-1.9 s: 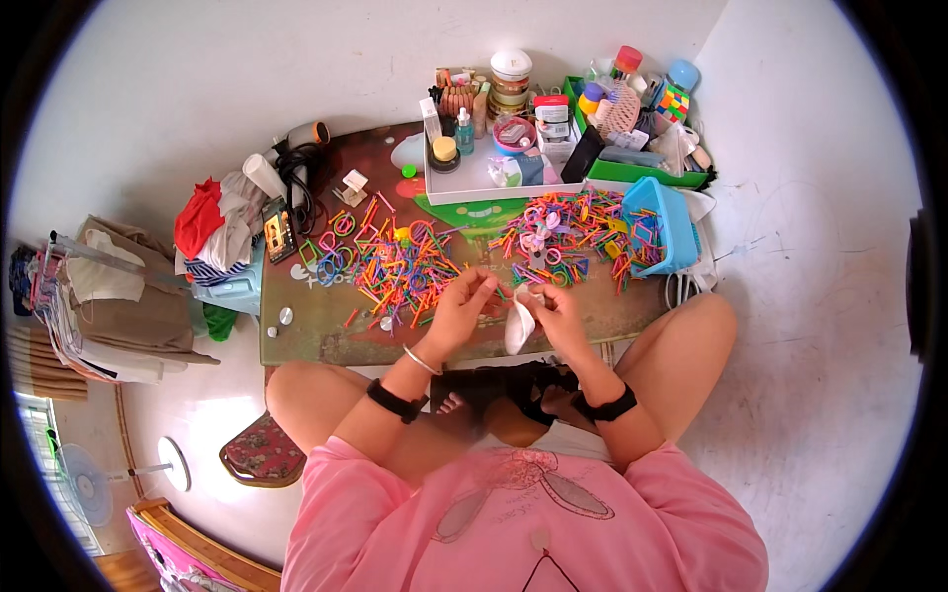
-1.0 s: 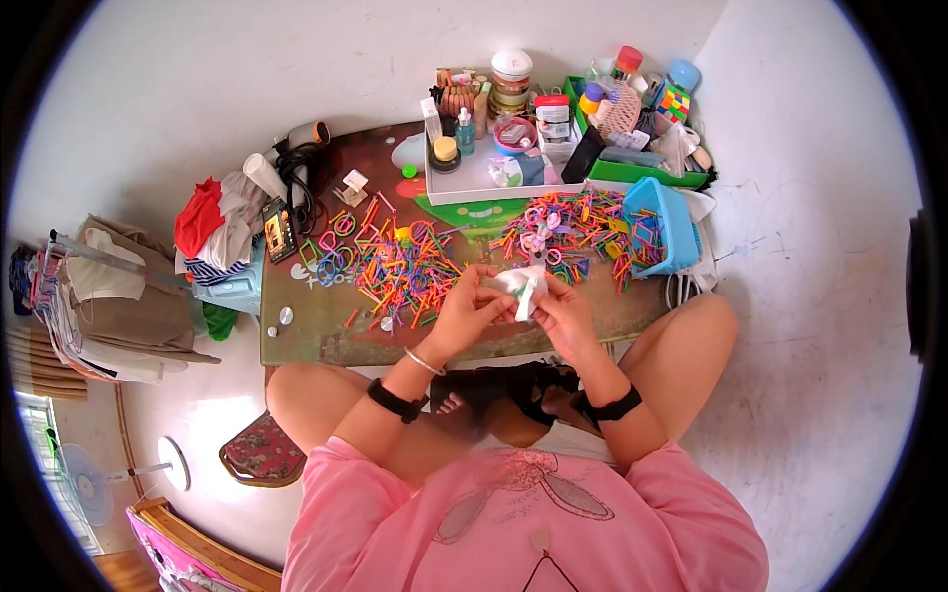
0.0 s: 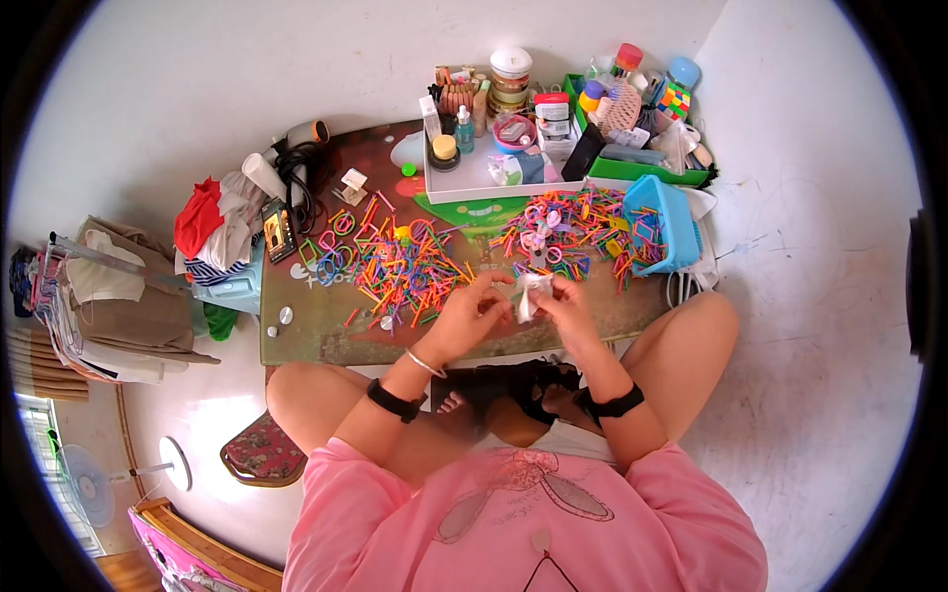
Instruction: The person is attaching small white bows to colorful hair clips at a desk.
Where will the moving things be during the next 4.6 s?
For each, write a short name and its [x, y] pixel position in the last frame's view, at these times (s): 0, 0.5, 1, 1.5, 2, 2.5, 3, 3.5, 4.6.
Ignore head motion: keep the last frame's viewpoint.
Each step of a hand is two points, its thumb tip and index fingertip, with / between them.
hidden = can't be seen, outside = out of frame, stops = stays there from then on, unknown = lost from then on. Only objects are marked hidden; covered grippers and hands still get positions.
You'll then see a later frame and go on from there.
white wipe: [530, 293] [562, 288] [525, 309] [511, 301] [519, 325] [506, 318] [509, 302] [565, 288] [515, 312]
left hand: [507, 308]/[509, 285] [403, 272]/[405, 270] [506, 312]/[506, 303] [502, 300]/[499, 296] [510, 306]/[511, 298] [492, 286]/[493, 282] [504, 300]/[504, 291] [461, 288]/[457, 277] [498, 298]/[500, 298]
right hand: [535, 292]/[530, 287] [557, 292]/[564, 285] [514, 316]/[516, 310] [513, 306]/[505, 291] [523, 294]/[520, 299] [515, 304]/[507, 299] [518, 307]/[513, 293] [555, 281]/[560, 275] [507, 306]/[508, 303]

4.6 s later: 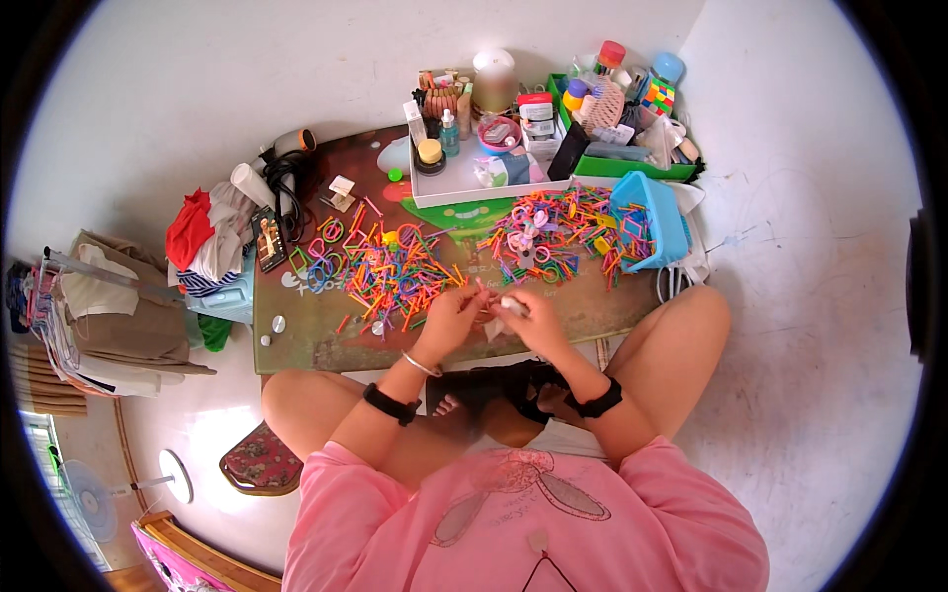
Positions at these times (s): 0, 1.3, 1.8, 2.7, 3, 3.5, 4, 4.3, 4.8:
white wipe: [505, 312] [493, 338] [545, 289] [564, 260] [520, 268] [515, 280] [510, 300] stops
left hand: [488, 300]/[490, 299] [483, 291]/[488, 288] [524, 303]/[528, 303] [420, 278]/[418, 271] [419, 279]/[413, 265] [479, 302]/[477, 296] [492, 302]/[499, 310] [503, 320]/[506, 329] [510, 327]/[510, 332]
right hand: [497, 307]/[499, 304] [495, 311]/[493, 322] [547, 274]/[535, 269] [579, 255]/[576, 248] [529, 277]/[528, 270] [517, 290]/[524, 283] [515, 288]/[508, 288] [519, 283]/[510, 287] [523, 284]/[521, 282]

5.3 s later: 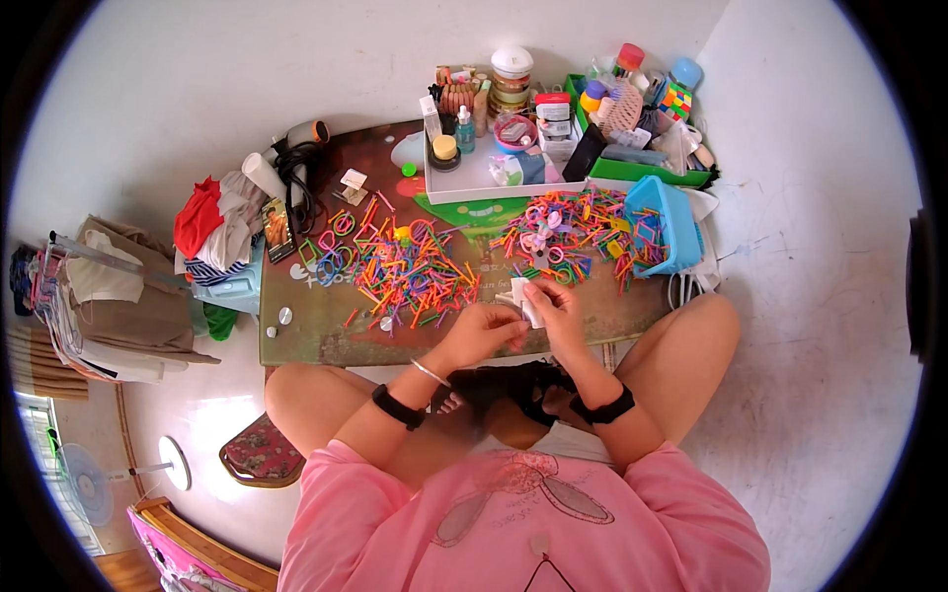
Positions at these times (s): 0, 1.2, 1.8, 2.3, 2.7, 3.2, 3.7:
white wipe: [523, 300] [515, 320] [517, 317] [509, 316] [522, 284] [549, 280] [537, 293]
purple plastic stick: hidden [499, 302] [498, 298] [494, 284] [501, 306] [515, 310] hidden
left hand: [523, 327]/[524, 334] [496, 304]/[497, 293] [484, 295]/[483, 289] [498, 294]/[502, 296] [492, 293]/[499, 293] [499, 316]/[501, 319] [418, 273]/[410, 260]
right hand: [527, 289]/[521, 287] [516, 313]/[513, 303] [518, 313]/[514, 299] [511, 307]/[510, 299] [529, 290]/[531, 273] [554, 274]/[552, 269] [541, 292]/[541, 281]

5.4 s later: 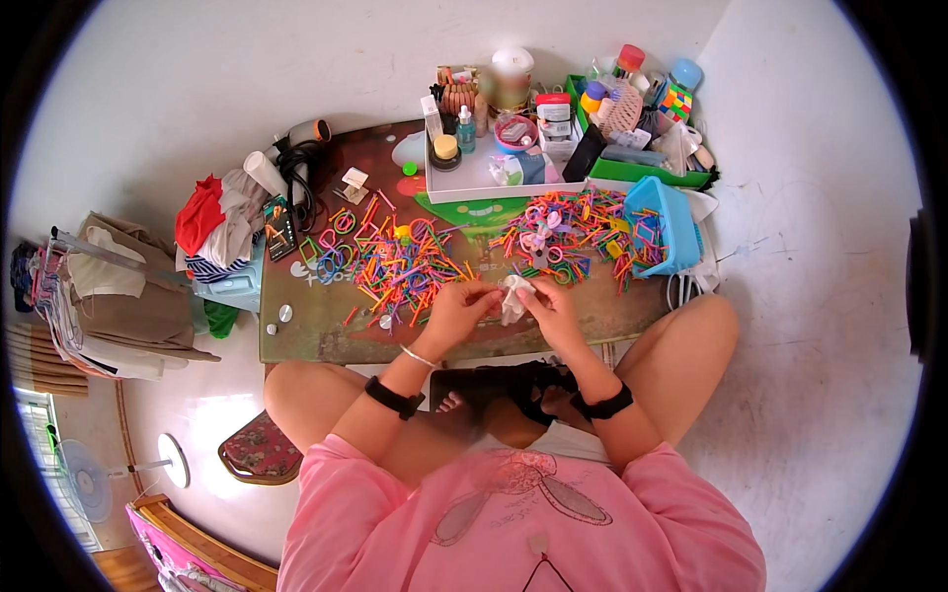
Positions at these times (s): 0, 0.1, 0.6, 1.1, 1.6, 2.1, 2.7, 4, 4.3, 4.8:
white wipe: [514, 297] [509, 309] [511, 314] [518, 323] [515, 325] [524, 316] [529, 279] [544, 283] [511, 295] [517, 304]
left hand: [498, 295]/[500, 292] [503, 304]/[506, 303] [502, 306]/[506, 308] [501, 302]/[503, 296] [502, 307]/[504, 296] [505, 312]/[499, 305] [445, 275]/[440, 270] [491, 301]/[492, 295] [496, 302]/[499, 287] [499, 303]/[496, 300]
right hand: [516, 300]/[517, 290] [512, 301]/[511, 295] [523, 291]/[510, 298] [514, 301]/[508, 313] [510, 307]/[503, 316] [515, 297]/[509, 311] [528, 287]/[528, 273] [537, 289]/[542, 273] [516, 304]/[513, 269] [515, 311]/[511, 291]

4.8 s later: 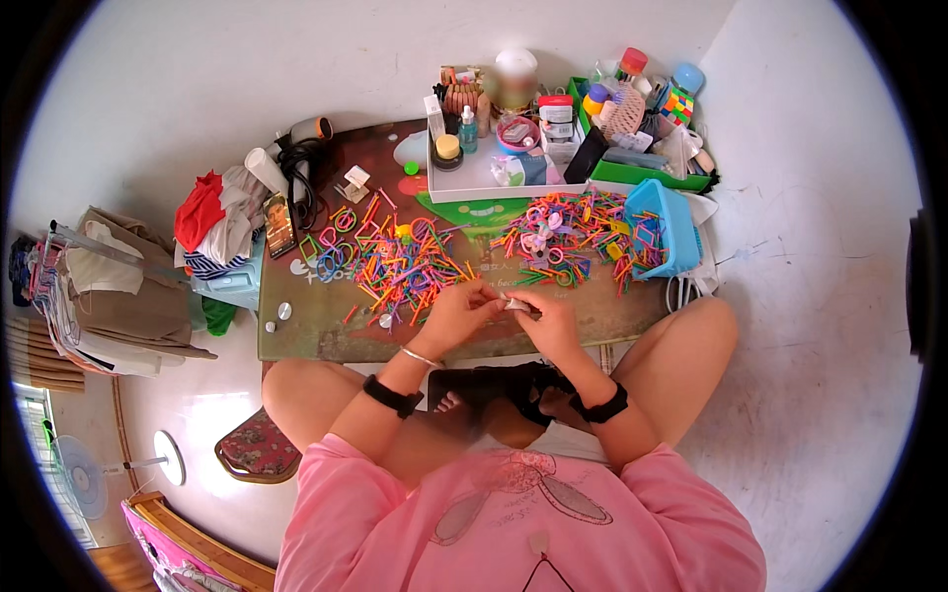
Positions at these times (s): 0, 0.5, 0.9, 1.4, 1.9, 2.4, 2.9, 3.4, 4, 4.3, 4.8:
white wipe: [517, 305] [517, 313] [522, 319] [522, 308] [555, 284] [539, 284] [516, 312] [504, 313] [501, 330] [515, 297] [514, 307]
green plastic ring: hidden hidden hidden [521, 309] [537, 302] [553, 295] [569, 288] stops
left hand: [499, 303]/[496, 301] [501, 318]/[503, 313] [507, 313]/[506, 305] [518, 325]/[513, 316] [408, 268]/[403, 259] [480, 301]/[476, 294] [493, 307]/[488, 306] [495, 301]/[493, 299] [494, 287]/[496, 282] [505, 306]/[502, 289] [504, 307]/[500, 300]
right hand: [515, 311]/[511, 291] [515, 316]/[514, 300] [516, 302]/[515, 300] [522, 293]/[515, 294] [541, 283]/[547, 277] [538, 288]/[538, 277] [513, 315]/[512, 301] [509, 314]/[503, 289] [506, 313]/[496, 308] [520, 297]/[512, 277] [518, 307]/[511, 293]

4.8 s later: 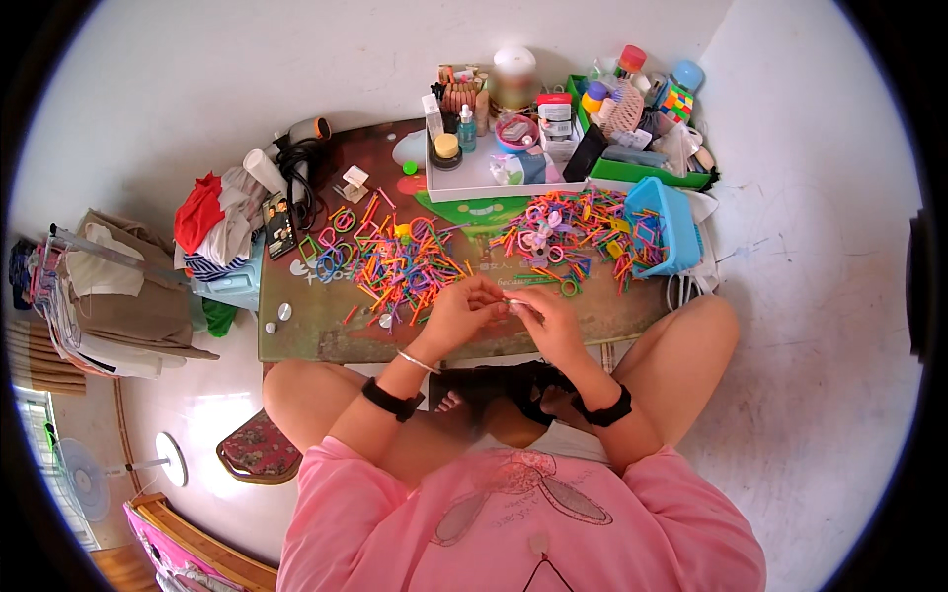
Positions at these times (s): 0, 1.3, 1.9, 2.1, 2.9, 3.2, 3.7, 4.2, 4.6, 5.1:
white wipe: [514, 306] [538, 278] [519, 297] [500, 311] [510, 314] [512, 296] [553, 285] [511, 307] [547, 279] [524, 278]
green plastic stick: hidden hidden hidden hidden [492, 280] [505, 315] [526, 310] hidden hidden hidden
left hand: [504, 307]/[500, 299] [410, 270]/[409, 266] [488, 304]/[485, 302] [495, 300]/[490, 288] [480, 276]/[487, 275] [504, 304]/[511, 311] [503, 324]/[503, 322] [488, 299]/[484, 301] [481, 293]/[476, 291] [402, 269]/[397, 267]
right hand: [518, 307]/[511, 292] [540, 290]/[545, 283] [510, 304]/[512, 289] [504, 312]/[501, 286] [510, 305]/[509, 288] [520, 299]/[513, 280] [550, 279]/[544, 271] [510, 314]/[502, 299] [542, 278]/[536, 271] [532, 286]/[529, 270]

